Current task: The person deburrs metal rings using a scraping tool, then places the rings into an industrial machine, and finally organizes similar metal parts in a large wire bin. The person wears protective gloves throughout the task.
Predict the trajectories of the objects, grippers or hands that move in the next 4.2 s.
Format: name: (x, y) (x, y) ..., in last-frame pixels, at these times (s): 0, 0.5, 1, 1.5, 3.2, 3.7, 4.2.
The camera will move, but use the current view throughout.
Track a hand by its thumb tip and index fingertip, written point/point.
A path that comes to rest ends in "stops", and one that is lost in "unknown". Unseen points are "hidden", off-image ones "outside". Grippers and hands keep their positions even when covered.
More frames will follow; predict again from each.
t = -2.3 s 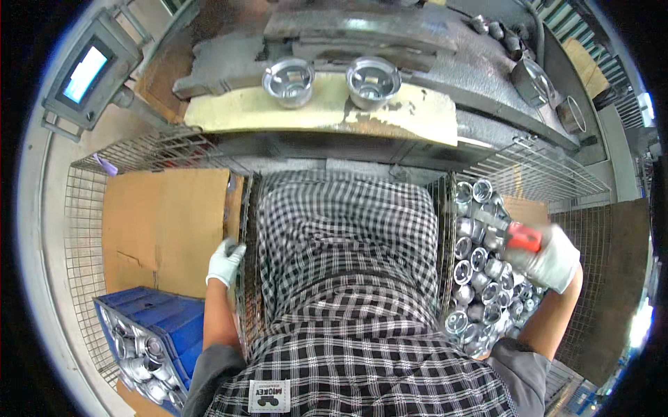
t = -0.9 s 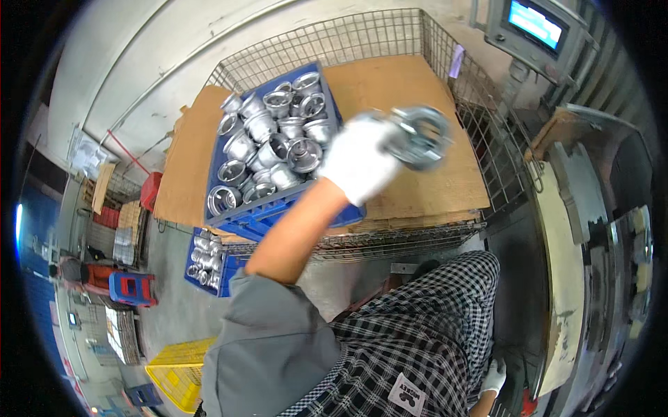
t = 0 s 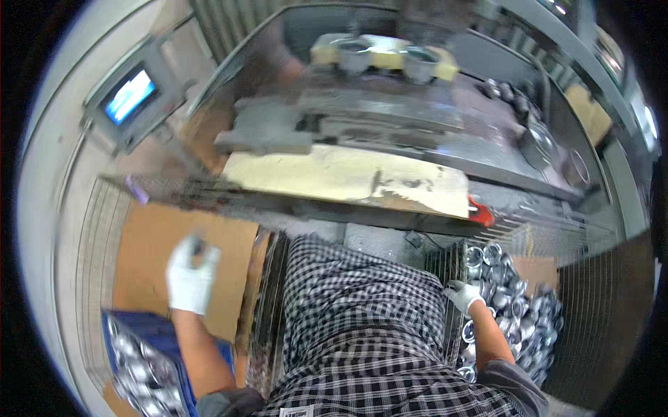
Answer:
left hand: (211, 255)/(196, 238) (329, 256)/(318, 236) (252, 317)/(249, 309) (281, 282)/(278, 281) unknown
right hand: (447, 292)/(452, 285) (451, 307)/(454, 300) (465, 304)/(464, 300) (444, 364)/(440, 368) unknown

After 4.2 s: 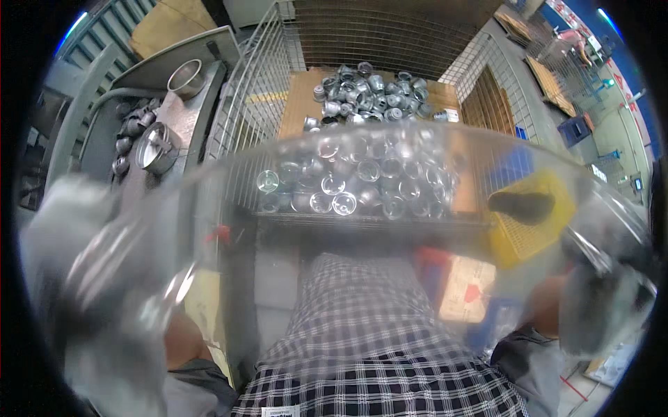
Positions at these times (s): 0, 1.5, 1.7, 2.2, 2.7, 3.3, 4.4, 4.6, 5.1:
stacked plastic stools with cardboard seat: (459, 286) (486, 290) (476, 290) (476, 294) (484, 303) stops
left hand: (77, 330)/(78, 279) (406, 230)/(411, 213) (356, 225)/(350, 213) (293, 204)/(292, 202) (334, 180)/(330, 180) (359, 154)/(355, 153) (312, 228)/(306, 224) (319, 218)/(313, 212) (290, 223)/(286, 228)
right hand: (610, 268)/(612, 232) (472, 299)/(471, 297) (465, 310)/(465, 309) (458, 310)/(466, 315) (415, 335)/(416, 341) (414, 357)/(410, 358) (427, 342)/(427, 341) (451, 307)/(449, 307) (472, 253)/(472, 250)

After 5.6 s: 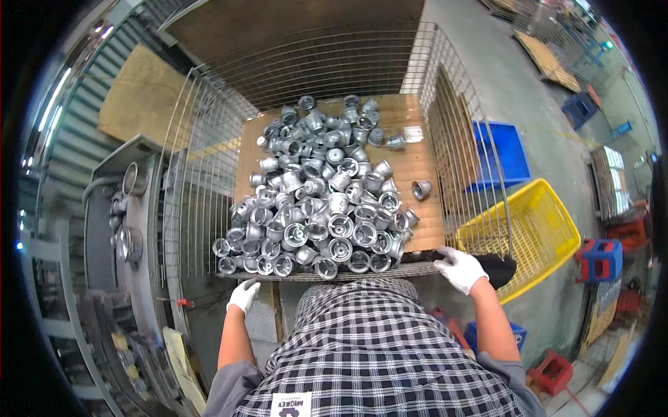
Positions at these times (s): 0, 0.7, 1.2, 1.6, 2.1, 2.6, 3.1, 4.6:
left hand: (258, 286)/(256, 281) (250, 294)/(250, 293) (252, 299)/(256, 303) (245, 295)/(247, 299) (270, 307)/(267, 298) (241, 298)/(241, 290) (166, 227)/(154, 219) (173, 195)/(167, 200)
right hand: (436, 264)/(442, 250) (401, 294)/(408, 285) (454, 227)/(470, 210) (477, 185)/(501, 166) (429, 241)/(443, 222) (394, 328)/(410, 314) (399, 315)/(423, 298) (454, 197)/(467, 184)

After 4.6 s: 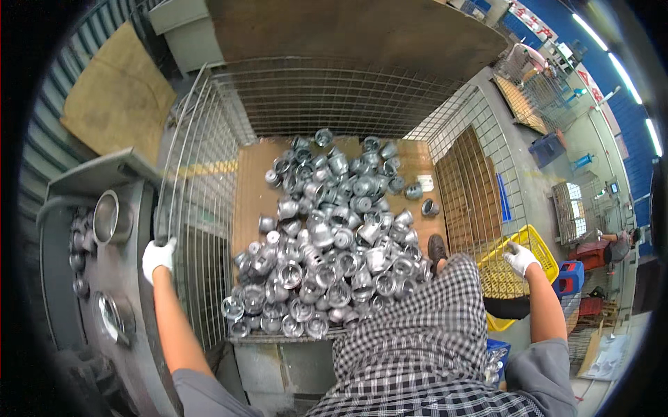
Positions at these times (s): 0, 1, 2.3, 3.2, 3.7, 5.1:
shiny metal cup: hidden hidden hidden (393, 140) (393, 149) (429, 145)
shiny metal cup: hidden hidden hidden (377, 138) (377, 141) (416, 144)
left hand: (174, 240)/(161, 244) (303, 198)/(281, 165) outside (304, 149)/(295, 148) (365, 153)/(367, 145) (397, 167)/(388, 156)
right hand: (504, 257)/(508, 244) (504, 179)/(498, 170) (489, 192)/(485, 187) (531, 193)/(530, 194) (396, 150)/(401, 149) (416, 190)/(419, 194)

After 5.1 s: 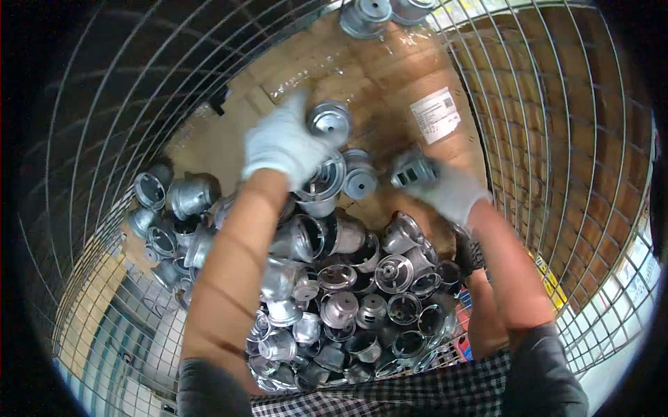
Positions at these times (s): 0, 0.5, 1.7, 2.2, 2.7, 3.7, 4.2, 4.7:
shiny metal cup: (412, 170) (315, 45) (316, 33) stops
shiny metal cup: (329, 123) (246, 78) (270, 62) stops
shiny metal cup: hidden (327, 140) (308, 117) (255, 77) (225, 99) stops
shiny metal cup: hidden (272, 142) (229, 132) (220, 119) (199, 129) stops
shiny metal cup: (152, 188) (152, 188) (152, 188) (152, 188) (145, 186) (186, 163) (185, 151) (173, 156)
shiny metal cup: hidden hidden (139, 219) (139, 219) (139, 219) (161, 192) (156, 187) (153, 177)
left hand: (333, 131)/(296, 97) (268, 79)/(221, 84) (201, 135)/(208, 138) (197, 131)/(218, 138) (162, 166)/(157, 161) (153, 189)/(157, 196) (159, 176)/(165, 174) (161, 170)/(164, 178)
right hand: (411, 177)/(421, 159) (347, 32)/(329, 42) (303, 119)/(312, 113) (252, 79)/(274, 88) (210, 131)/(233, 106) (219, 154)/(218, 130) (205, 133)/(217, 135) (173, 149)/(198, 152)

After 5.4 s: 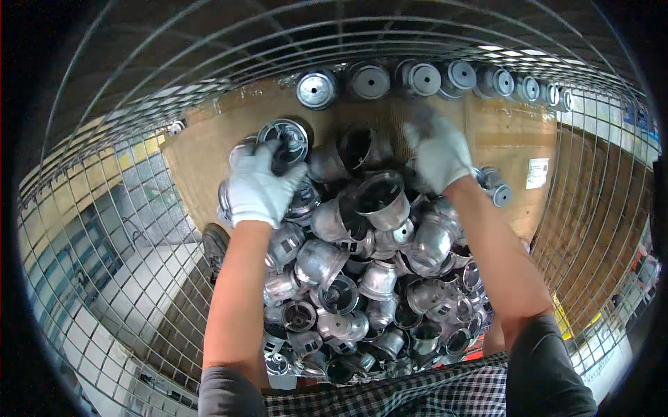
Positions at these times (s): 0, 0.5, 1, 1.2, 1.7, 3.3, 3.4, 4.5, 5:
shiny metal cup: (362, 149) (323, 159) (264, 105) (258, 110) (261, 103) stops
shiny metal cup: (282, 143) (263, 119) (233, 119) (224, 126) (218, 115) stops
shiny metal cup: hidden (253, 155) (253, 155) (253, 155) (254, 145) (147, 146) stops
shiny metal cup: hidden hidden (361, 135) (361, 135) (364, 128) (165, 141) stops
shiny metal cup: hidden hidden hidden hidden hidden (215, 211) (215, 211) (183, 180) (172, 160)
shiny metal cup: hidden hidden (271, 201) (271, 201) (271, 201) (271, 201) (271, 201) (201, 156) (186, 162)
left hand: (293, 164)/(270, 141) (240, 113)/(244, 119) (203, 124)/(214, 128) (196, 130)/(209, 131) (269, 151)/(230, 143) (173, 151)/(168, 156) (176, 160)/(164, 165) (183, 178)/(195, 176) (175, 157)/(187, 154)
right hand: (404, 129)/(410, 118) (344, 157)/(346, 151) (292, 115)/(289, 117) (280, 114)/(286, 111) (374, 131)/(384, 116) (198, 164)/(204, 145) (204, 171)/(211, 148) (226, 150)/(243, 149) (209, 152)/(228, 147)

